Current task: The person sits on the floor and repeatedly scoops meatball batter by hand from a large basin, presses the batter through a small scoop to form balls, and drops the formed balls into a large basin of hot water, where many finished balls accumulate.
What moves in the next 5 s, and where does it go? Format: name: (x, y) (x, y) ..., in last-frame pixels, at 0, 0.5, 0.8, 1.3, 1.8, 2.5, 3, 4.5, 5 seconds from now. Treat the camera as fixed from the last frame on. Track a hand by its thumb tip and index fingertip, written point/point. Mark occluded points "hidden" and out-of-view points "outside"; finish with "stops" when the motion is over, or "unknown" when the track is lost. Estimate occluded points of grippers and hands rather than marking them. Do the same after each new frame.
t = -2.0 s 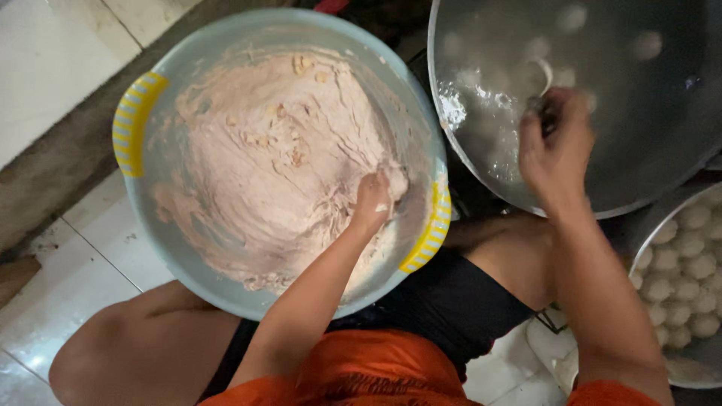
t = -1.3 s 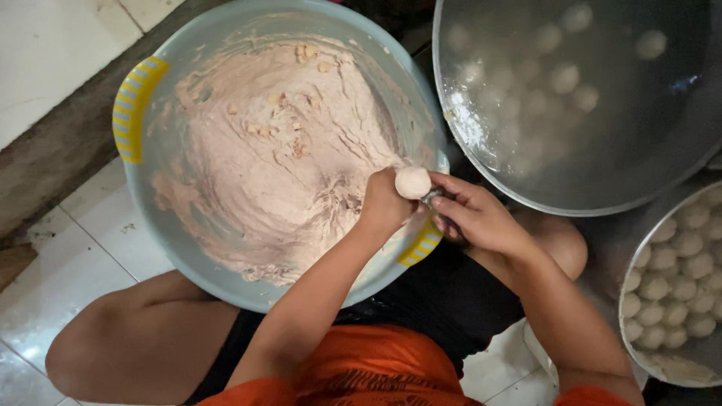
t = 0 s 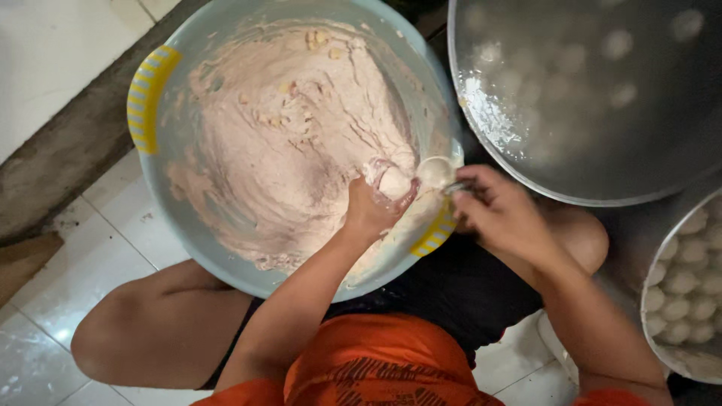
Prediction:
small metal scoop with dark handle: (443, 179) (431, 192) (492, 152) (576, 135) (519, 156) (444, 208) (556, 136) (576, 119) (544, 137)
pale pink meatball: (394, 183) (413, 179) (482, 140) hidden hidden hidden hidden hidden hidden
pale pink meatball: hidden hidden hidden hidden (412, 183) (425, 198) (551, 116) hidden hidden
left hand: (416, 186)/(399, 177) (388, 205)/(372, 199) (354, 213)/(340, 215) (407, 212)/(394, 203) (433, 190)/(422, 178) (434, 207)/(427, 195) (393, 224)/(370, 216) (347, 160)/(319, 165) (395, 176)/(390, 186)
right hand: (461, 193)/(457, 170) (433, 202)/(424, 172) (488, 161)/(498, 147) (569, 160)/(585, 149) (523, 177)/(528, 162) (449, 218)/(442, 189) (551, 150)/(552, 122) (580, 135)/(589, 117) (538, 162)/(548, 152)

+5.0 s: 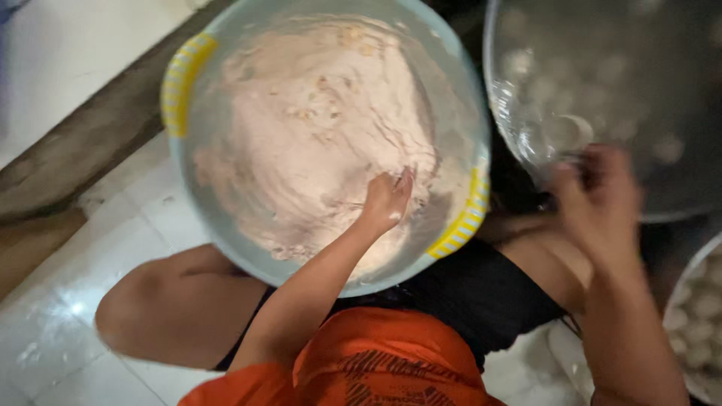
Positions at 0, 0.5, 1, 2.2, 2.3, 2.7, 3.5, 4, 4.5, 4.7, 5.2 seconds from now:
small metal scoop with dark handle: (571, 144) (451, 210) (572, 165) (602, 150) (576, 159) (465, 210) (615, 151) (473, 216) (549, 184) (598, 163) (656, 141)
pale pink meatball: hidden (436, 197) (571, 140) hidden hidden hidden hidden hidden hidden hidden hidden
pale pink meatball: hidden hidden hidden hidden (413, 186) (443, 198) hidden hidden hidden hidden hidden
pale pink meatball: hidden hidden hidden hidden hidden hidden hidden (458, 203) (542, 164) (597, 138) hidden
left hand: (414, 174)/(407, 184) (435, 210)/(426, 200) (260, 106)/(254, 104) (418, 190)/(401, 188) (427, 192)/(416, 194) (454, 209)/(443, 199) (442, 194)/(437, 189) (458, 214)/(451, 205) (392, 191)/(363, 193) (365, 138)/(334, 139) (414, 177)/(408, 188)
right hand: (562, 170)/(573, 160) (452, 220)/(448, 179) (567, 170)/(560, 146) (597, 171)/(612, 159) (566, 183)/(571, 170) (472, 225)/(473, 190) (604, 169)/(618, 143) (476, 229)/(472, 192) (550, 192)/(540, 161) (600, 164)/(590, 139) (640, 152)/(654, 144)

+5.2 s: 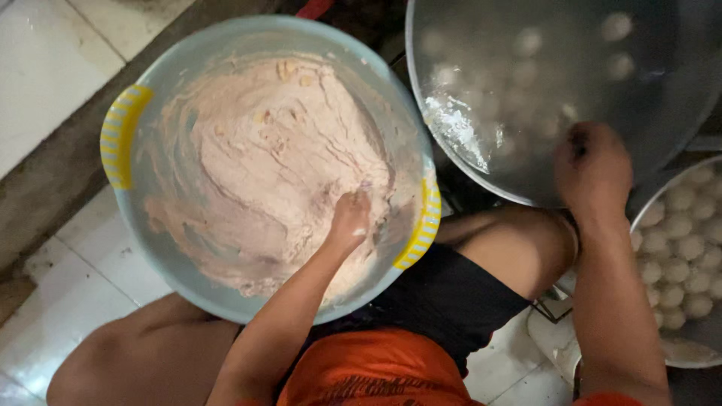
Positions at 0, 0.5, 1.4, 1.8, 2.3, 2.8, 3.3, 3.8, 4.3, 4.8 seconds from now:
small metal scoop with dark handle: (574, 130) (422, 205) (509, 132) (550, 99) (419, 211) (480, 170) (514, 137) (432, 191) (412, 209) (405, 193)
pale pink meatball: hidden (397, 209) (503, 110) hidden hidden hidden hidden hidden hidden hidden
pale pink meatball: hidden hidden hidden hidden (402, 204) (472, 151) hidden hidden hidden hidden
left hand: (372, 192)/(368, 204) (407, 213)/(402, 206) (355, 237)/(350, 231) (392, 204)/(384, 202) (412, 212)/(399, 206) (356, 197)/(333, 208) (360, 187)/(338, 194) (407, 201)/(398, 197) (401, 207)/(396, 201) (344, 200)/(332, 214)
right hand: (563, 141)/(573, 133) (430, 223)/(428, 187) (511, 132)/(502, 122) (533, 111)/(545, 99) (425, 222)/(415, 197) (486, 174)/(473, 148) (514, 153)/(520, 128) (446, 204)/(442, 185) (421, 220)/(412, 192) (430, 205)/(421, 179)

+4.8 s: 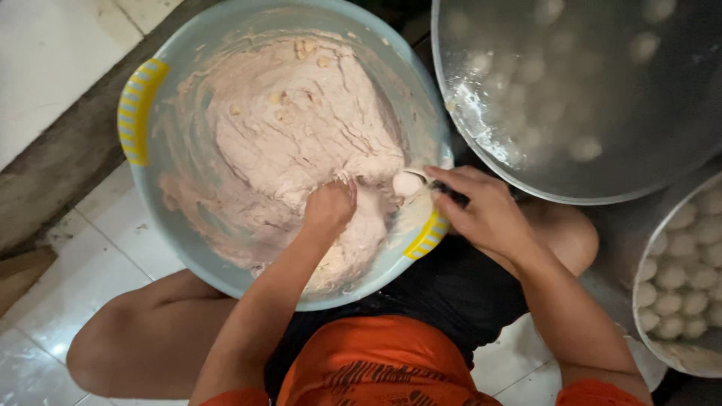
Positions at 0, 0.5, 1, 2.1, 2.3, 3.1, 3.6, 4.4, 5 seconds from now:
small metal scoop with dark handle: (420, 180) (537, 145) (500, 150) (513, 134) (512, 124) (439, 194) (485, 89) (442, 167) (435, 177)
pale pink meatball: hidden hidden (385, 187) (496, 122) (495, 124) hidden hidden hidden hidden
pale pink meatball: hidden hidden hidden hidden hidden (423, 183) (477, 69) hidden hidden
pale pink meatball: hidden hidden hidden hidden hidden hidden hidden (396, 173) (420, 164)
left hand: (357, 186)/(343, 200) (379, 206)/(362, 204) (401, 194)/(390, 184) (397, 220)/(387, 207) (404, 206)/(392, 195) (423, 193)/(417, 182) (401, 198)/(391, 191) (419, 176)/(406, 166) (402, 202)/(382, 190)
right hand: (445, 194)/(438, 167) (526, 153)/(538, 137) (501, 166)/(505, 153) (510, 145)/(505, 113) (515, 134)/(516, 103) (440, 202)/(432, 176) (485, 99)/(476, 81) (453, 183)/(451, 157) (443, 179)/(427, 156)

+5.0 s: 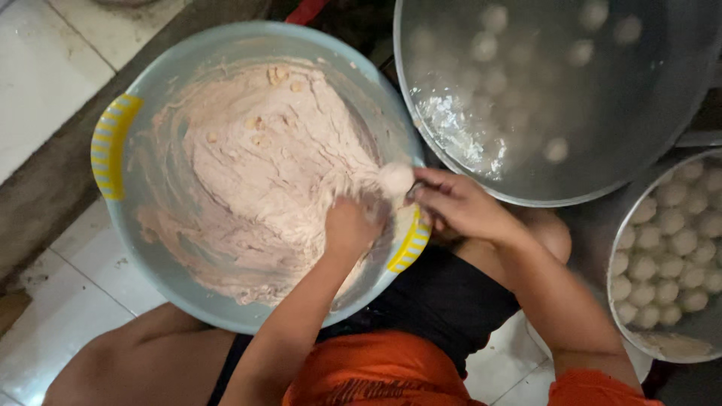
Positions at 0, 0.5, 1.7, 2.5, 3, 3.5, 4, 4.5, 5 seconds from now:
small metal scoop with dark handle: (412, 189) (484, 90) (493, 64) (435, 154) (397, 203) (434, 157) (482, 81) (405, 198) (491, 83)
pale pink meatball: hidden hidden hidden (363, 189) (380, 196) (422, 142) hidden hidden hidden
pale pink meatball: hidden hidden hidden hidden hidden hidden hidden (387, 190) (478, 67)
left hand: (383, 216)/(363, 206) (393, 197)/(385, 194) (298, 137)/(283, 150) (384, 191)/(372, 170) (390, 198)/(382, 189) (317, 196)/(289, 203) (382, 196)/(374, 188) (396, 201)/(385, 191) (309, 173)/(287, 190)
right hand: (419, 192)/(403, 170) (472, 111)/(474, 96) (498, 88)/(501, 69) (439, 175)/(445, 156) (404, 213)/(396, 177) (437, 161)/(422, 151) (473, 107)/(480, 91) (409, 209)/(394, 187) (489, 96)/(489, 74)

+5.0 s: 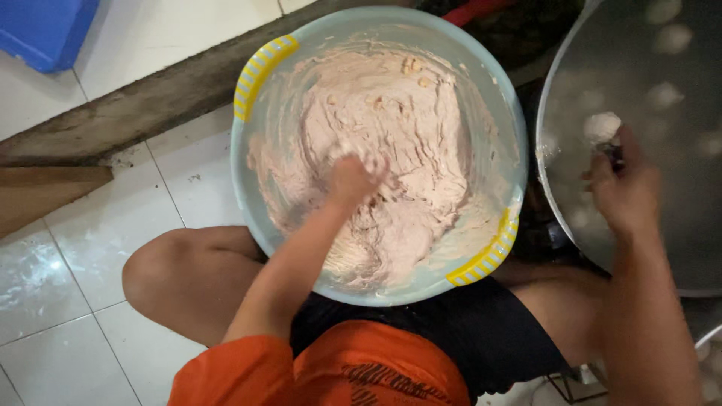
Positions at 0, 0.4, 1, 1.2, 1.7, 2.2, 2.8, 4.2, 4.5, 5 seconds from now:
small metal scoop with dark handle: (608, 147) (609, 157) (476, 215) (469, 226) (556, 175) (609, 132) (477, 214) (486, 206) (467, 221) (599, 149)
pale pink meatball: hidden hidden (446, 210) (456, 211) (552, 147) hidden hidden hidden hidden hidden
pale pink meatball: hidden hidden hidden hidden hidden hidden hidden (437, 203) (451, 209) (597, 127)
left hand: (390, 165)/(362, 173) (425, 193)/(405, 194) (458, 219)/(455, 208) (453, 227)/(446, 209) (400, 171)/(373, 172) (444, 193)/(433, 188) (462, 215)/(457, 198) (458, 208)/(447, 198) (454, 218)/(448, 204) (412, 179)/(390, 173)
right hand: (602, 158)/(609, 138) (600, 178)/(617, 162) (482, 233)/(485, 195) (471, 238)/(465, 205) (560, 178)/(550, 154) (600, 145)/(611, 131) (481, 226)/(473, 201) (498, 228)/(498, 201) (472, 237)/(472, 199) (592, 165)/(600, 139)

